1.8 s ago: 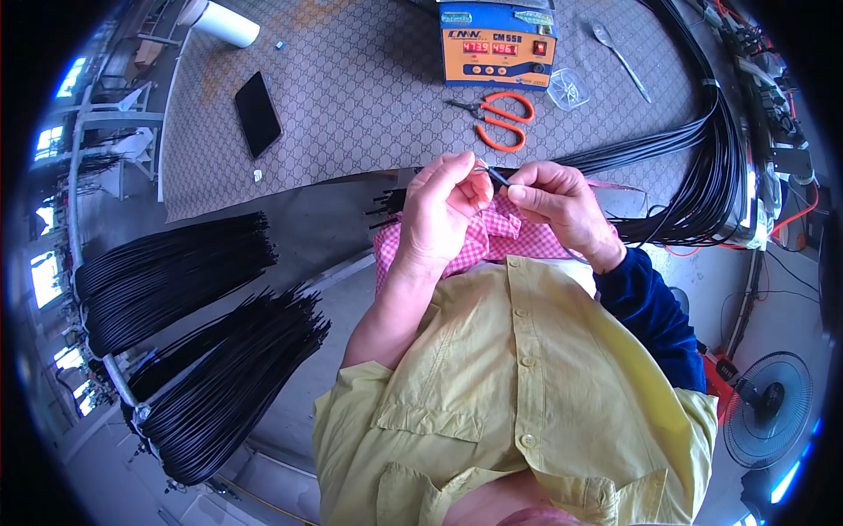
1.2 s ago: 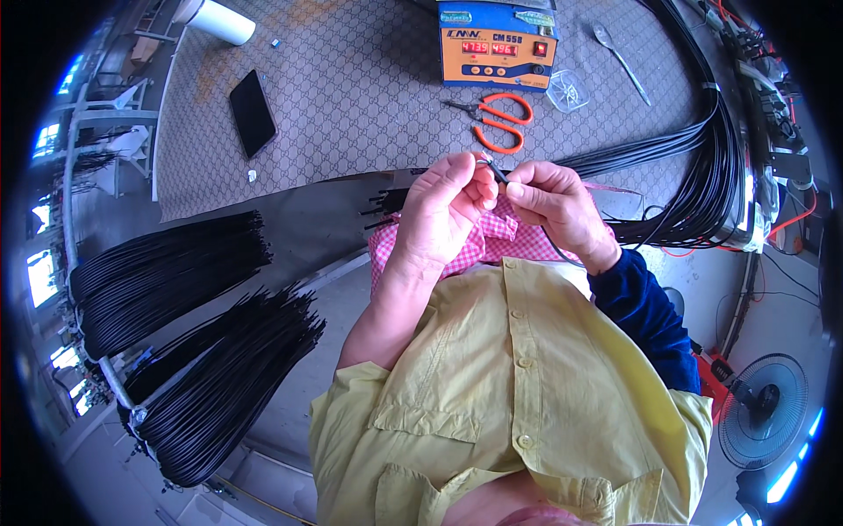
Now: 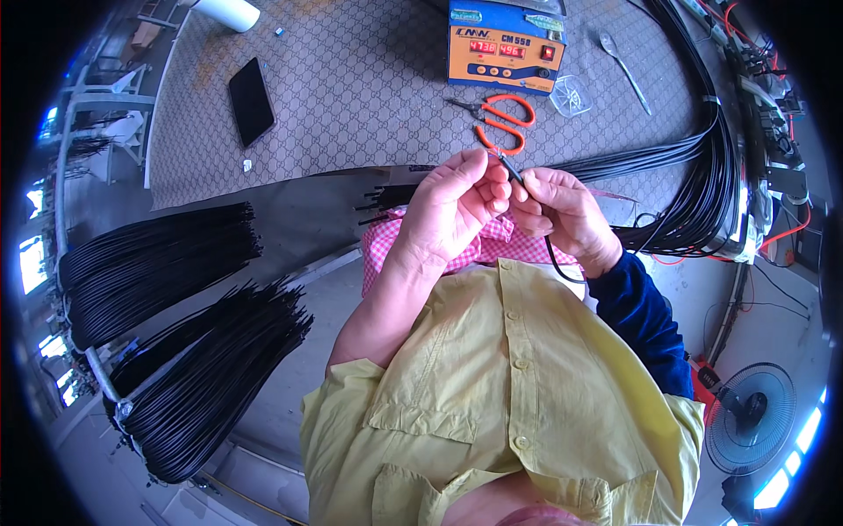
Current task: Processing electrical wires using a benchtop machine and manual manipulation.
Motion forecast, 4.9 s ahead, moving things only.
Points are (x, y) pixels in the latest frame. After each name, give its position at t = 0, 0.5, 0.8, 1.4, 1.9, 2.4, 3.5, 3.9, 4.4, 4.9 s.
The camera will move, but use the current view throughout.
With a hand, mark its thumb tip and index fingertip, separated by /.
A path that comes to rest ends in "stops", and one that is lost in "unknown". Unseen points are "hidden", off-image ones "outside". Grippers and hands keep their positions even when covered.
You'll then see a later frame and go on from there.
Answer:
black cable: (549, 246) (590, 104) (591, 101) (590, 100) (602, 46) (638, 136) (654, 125) (655, 122) (669, 139) (665, 141)
left hand: (469, 151)/(490, 160) (478, 165)/(494, 165) (477, 173)/(489, 173) (472, 177)/(484, 173) (467, 171)/(476, 171) (462, 169)/(475, 169) unknown
right hand: (533, 172)/(526, 197) (607, 114)/(603, 107) (610, 106)/(608, 109) (612, 98)/(606, 98) (620, 49)/(617, 47) outside outside outside outside outside

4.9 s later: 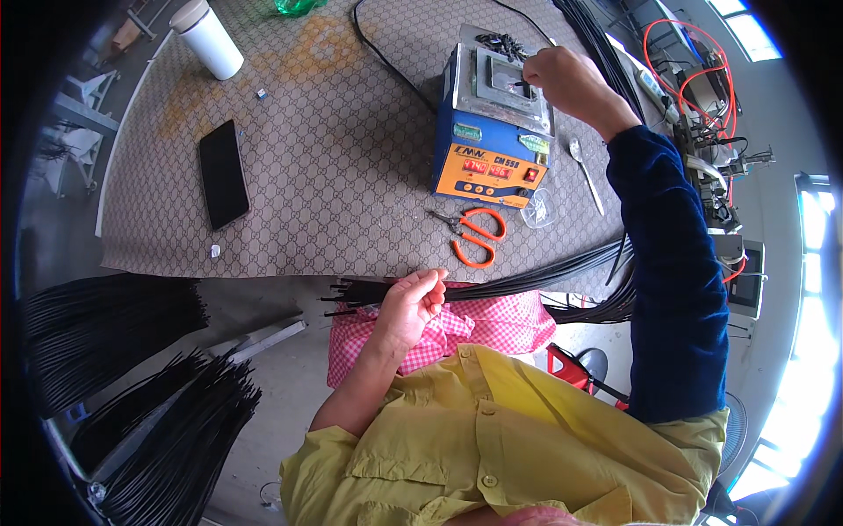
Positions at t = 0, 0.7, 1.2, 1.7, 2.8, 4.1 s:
black cable: (619, 250) (614, 243) (550, 274) (533, 279) (570, 258) (591, 227)
left hand: (432, 274)/(444, 273) (446, 265)/(457, 265) (462, 187)/(494, 191) (462, 193)/(488, 197) (455, 205)/(473, 199) (449, 214)/(464, 209)
right hand: (538, 73)/(535, 73) (555, 116)/(544, 117) (522, 192)/(509, 191) (509, 203)/(496, 203) (541, 157)/(527, 152) (537, 93)/(536, 89)

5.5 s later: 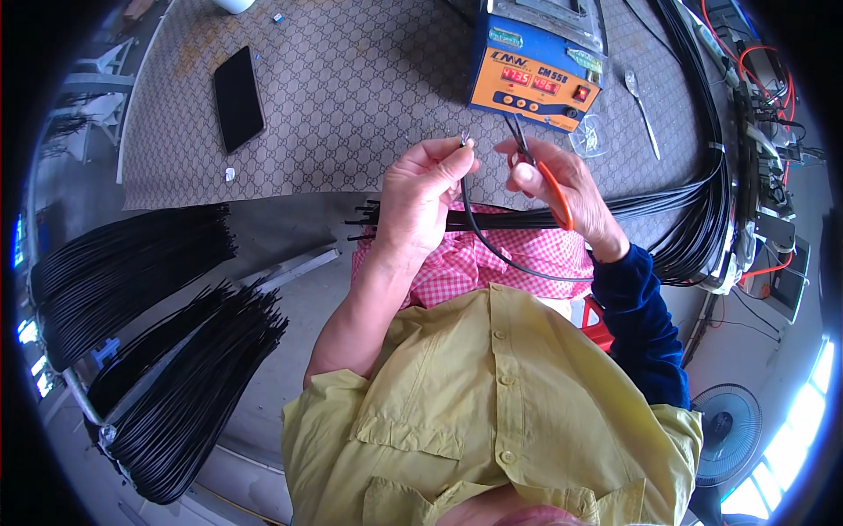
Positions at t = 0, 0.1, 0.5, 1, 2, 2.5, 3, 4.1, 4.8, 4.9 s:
orange-handled scissors: (543, 175) (539, 187) (520, 196) (517, 194) (518, 192) (501, 168) (505, 164) (523, 159) stops
black cable: hidden hidden hidden hidden hidden hidden hidden (453, 231) (503, 269) (498, 277)
left hand: (461, 147)/(464, 138) (459, 150)/(464, 141) (456, 153)/(465, 144) (458, 149)/(467, 143) (461, 163)/(463, 149) (461, 163)/(462, 152) (462, 160)/(467, 151) (474, 223)/(480, 229) (409, 236)/(423, 229) (440, 246)/(452, 241)
right hand: (511, 173)/(506, 151) (507, 185)/(499, 163) (489, 195)/(490, 172) (486, 197)/(488, 171) (497, 183)/(504, 154) (513, 166)/(509, 136) (516, 163)/(513, 137) (599, 308)/(605, 306) (552, 290)/(552, 280) (527, 292)/(527, 281)

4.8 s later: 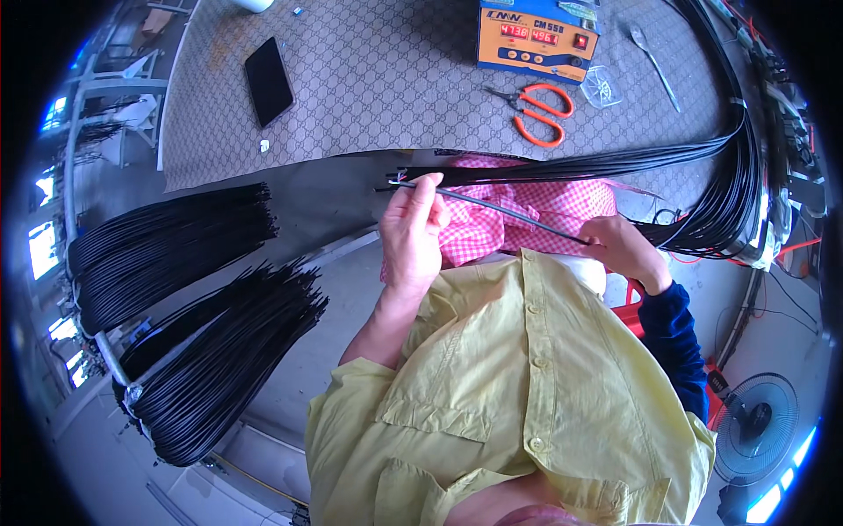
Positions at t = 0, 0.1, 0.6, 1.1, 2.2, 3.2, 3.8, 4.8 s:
black cable: (527, 220) (522, 227) (520, 214) (569, 246) (561, 254) (543, 220) (515, 177) (573, 244)
left hand: (429, 184)/(443, 178) (459, 192)/(472, 188) (491, 194)/(502, 191) (472, 163)/(487, 167) (489, 172)/(503, 162) (492, 166)/(498, 160) (479, 151)/(492, 165) (474, 150)/(503, 153)
right hand: (582, 247)/(582, 237) (555, 246)/(555, 235) (533, 222)/(535, 230) (542, 218)/(536, 231) (533, 192)/(520, 195) (523, 182)/(523, 186) (524, 189)/(523, 189) (538, 179)/(527, 178)

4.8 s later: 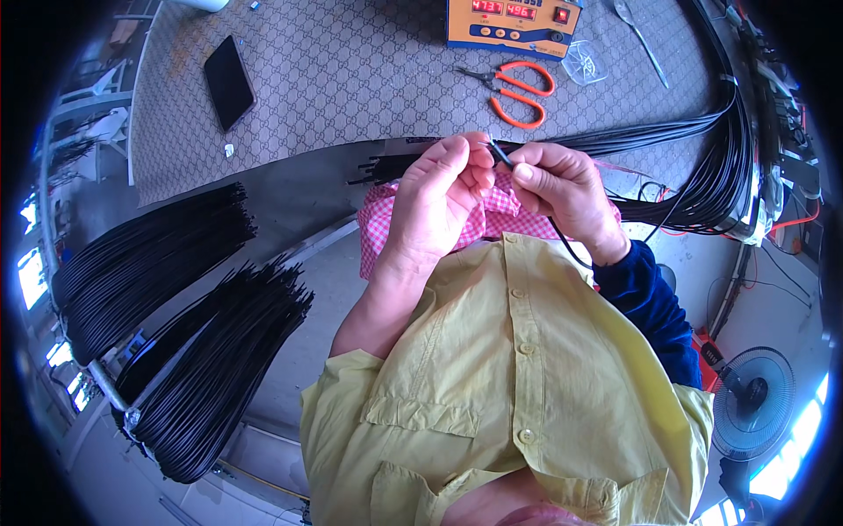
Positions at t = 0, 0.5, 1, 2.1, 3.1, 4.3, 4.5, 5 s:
black cable: (560, 234) (555, 236) (552, 235) (586, 217) (670, 190) (682, 150) (665, 108) (656, 89)
left hand: (448, 138)/(480, 140) (453, 139)/(477, 151) (461, 138)/(484, 144) (470, 131)/(490, 136) (468, 151)/(476, 153) stops
right hand: (520, 165)/(508, 164) (517, 166)/(503, 172) (521, 162)/(503, 168) (567, 133)/(553, 130) (624, 77)/(625, 78) outside outside outside

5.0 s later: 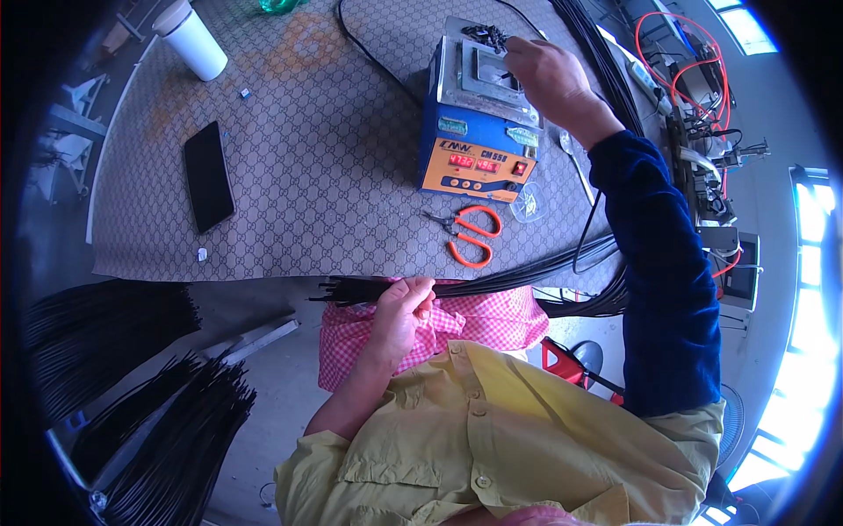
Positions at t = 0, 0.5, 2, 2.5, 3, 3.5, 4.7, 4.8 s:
black cable: (587, 224) (588, 224) (598, 230) (591, 234) (549, 260) (550, 261) (592, 240) (594, 240)
left hand: (427, 281)/(431, 285) (427, 281)/(431, 285) (427, 282)/(432, 284) (428, 249)/(439, 252) (437, 171)/(471, 179) (442, 173)/(465, 179) (427, 224)/(441, 227) (427, 225)/(441, 227)
right hand: (521, 68)/(517, 66) (522, 68)/(516, 67) (522, 75)/(525, 72) (525, 114)/(515, 117) (503, 162)/(491, 174) (495, 169)/(488, 176) (520, 72)/(521, 70) (522, 72)/(523, 71)

